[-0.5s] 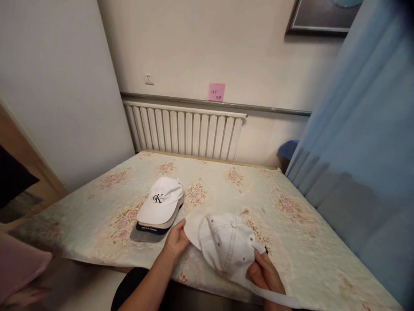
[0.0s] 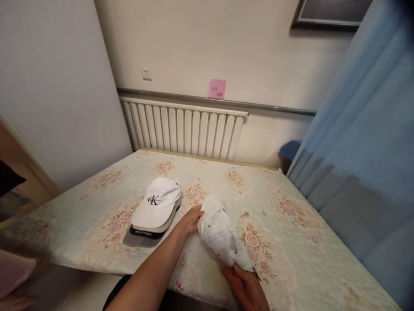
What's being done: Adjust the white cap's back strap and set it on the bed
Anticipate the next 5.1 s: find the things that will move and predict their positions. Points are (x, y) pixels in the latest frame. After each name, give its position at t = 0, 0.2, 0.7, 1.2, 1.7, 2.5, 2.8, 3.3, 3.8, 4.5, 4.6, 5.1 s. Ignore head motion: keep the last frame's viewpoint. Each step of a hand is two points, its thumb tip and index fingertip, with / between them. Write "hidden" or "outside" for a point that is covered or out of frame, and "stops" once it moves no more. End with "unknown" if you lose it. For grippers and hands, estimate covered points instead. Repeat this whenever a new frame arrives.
white baseball cap with buckle strap: (219, 232) (215, 240) (217, 246) (216, 252) (217, 256) (217, 251) (215, 250) (213, 251) (211, 246) (207, 247) stops
right hand: (235, 266)/(234, 253) (227, 271)/(228, 268) (225, 264)/(224, 261) (227, 288)/(224, 287) (234, 291)/(236, 281) (231, 282)/(233, 276) (227, 282)/(231, 273) (226, 281)/(229, 279) (227, 275)/(227, 274) (219, 279)/(223, 285) (220, 277)/(225, 283) (217, 285)/(219, 285)

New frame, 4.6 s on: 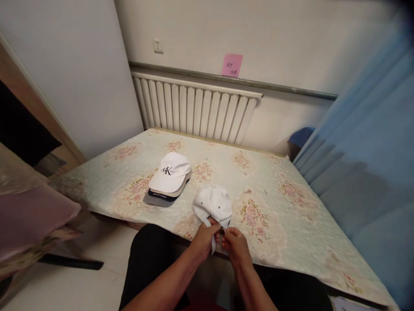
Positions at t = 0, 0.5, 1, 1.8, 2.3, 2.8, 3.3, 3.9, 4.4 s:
left hand: (222, 225)/(219, 228) (223, 224)/(219, 227) (221, 241)/(223, 246) (218, 223)/(213, 223) (218, 222)/(213, 221) (218, 222)/(213, 221) (219, 223)/(215, 222) (222, 223)/(221, 223) (223, 224)/(221, 224)
right hand: (223, 228)/(227, 233) (221, 232)/(222, 233) (226, 228)/(226, 232) (230, 225)/(232, 228) (229, 225)/(231, 228) (229, 225)/(231, 229) (229, 223)/(231, 228) (229, 223)/(230, 224) (227, 223)/(228, 225)

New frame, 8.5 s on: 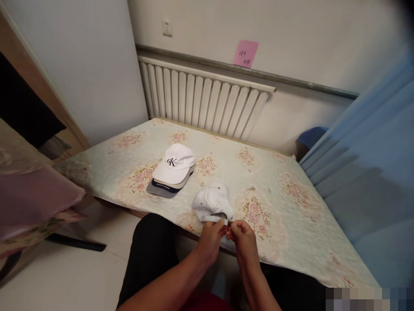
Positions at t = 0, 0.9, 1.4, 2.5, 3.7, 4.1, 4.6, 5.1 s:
left hand: (226, 218)/(228, 226) (224, 220)/(221, 220) (224, 220)/(222, 221) (226, 224)/(225, 225) (226, 222)/(225, 225) (225, 223)/(224, 225) (225, 222)/(224, 226) (223, 221)/(224, 221)
right hand: (231, 223)/(232, 228) (227, 223)/(228, 224) (225, 224)/(227, 227) (229, 228)/(228, 229) (230, 226)/(229, 227) (229, 226)/(229, 227) (228, 227)/(228, 226) (224, 228)/(219, 222)

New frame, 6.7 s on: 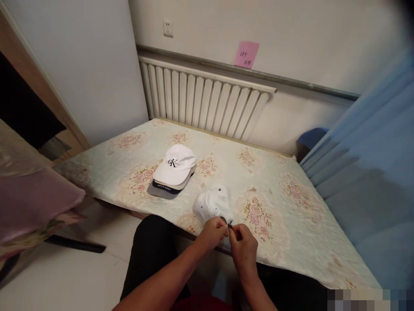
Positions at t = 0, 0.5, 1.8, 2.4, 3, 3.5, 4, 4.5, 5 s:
left hand: (227, 229)/(226, 229) (229, 227)/(228, 230) (228, 231)/(226, 234) (227, 224)/(222, 232) (222, 231)/(221, 234) (218, 235)/(222, 231) (217, 234)/(220, 230) (219, 232)/(218, 233) (220, 231)/(220, 233)
right hand: (231, 229)/(232, 234) (233, 234)/(228, 232) (231, 233)/(228, 236) (229, 236)/(228, 239) (227, 235)/(229, 239) (224, 230)/(227, 234) (224, 230)/(225, 235) (224, 227)/(225, 230) (224, 232)/(221, 229)

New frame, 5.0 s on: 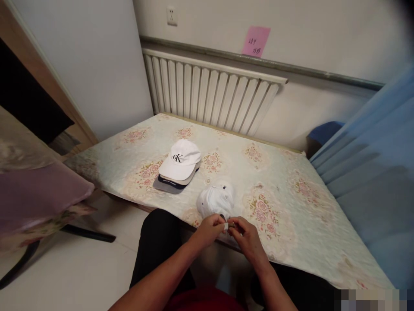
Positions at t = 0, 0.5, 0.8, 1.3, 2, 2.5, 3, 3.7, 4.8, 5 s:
left hand: (225, 227)/(225, 229) (224, 226)/(223, 227) (225, 225)/(222, 224) (223, 229)/(225, 227) (221, 235)/(221, 232) (222, 237)/(221, 233) (220, 236)/(220, 233) (222, 235)/(222, 232) (222, 232)/(218, 229) (221, 230)/(220, 228)

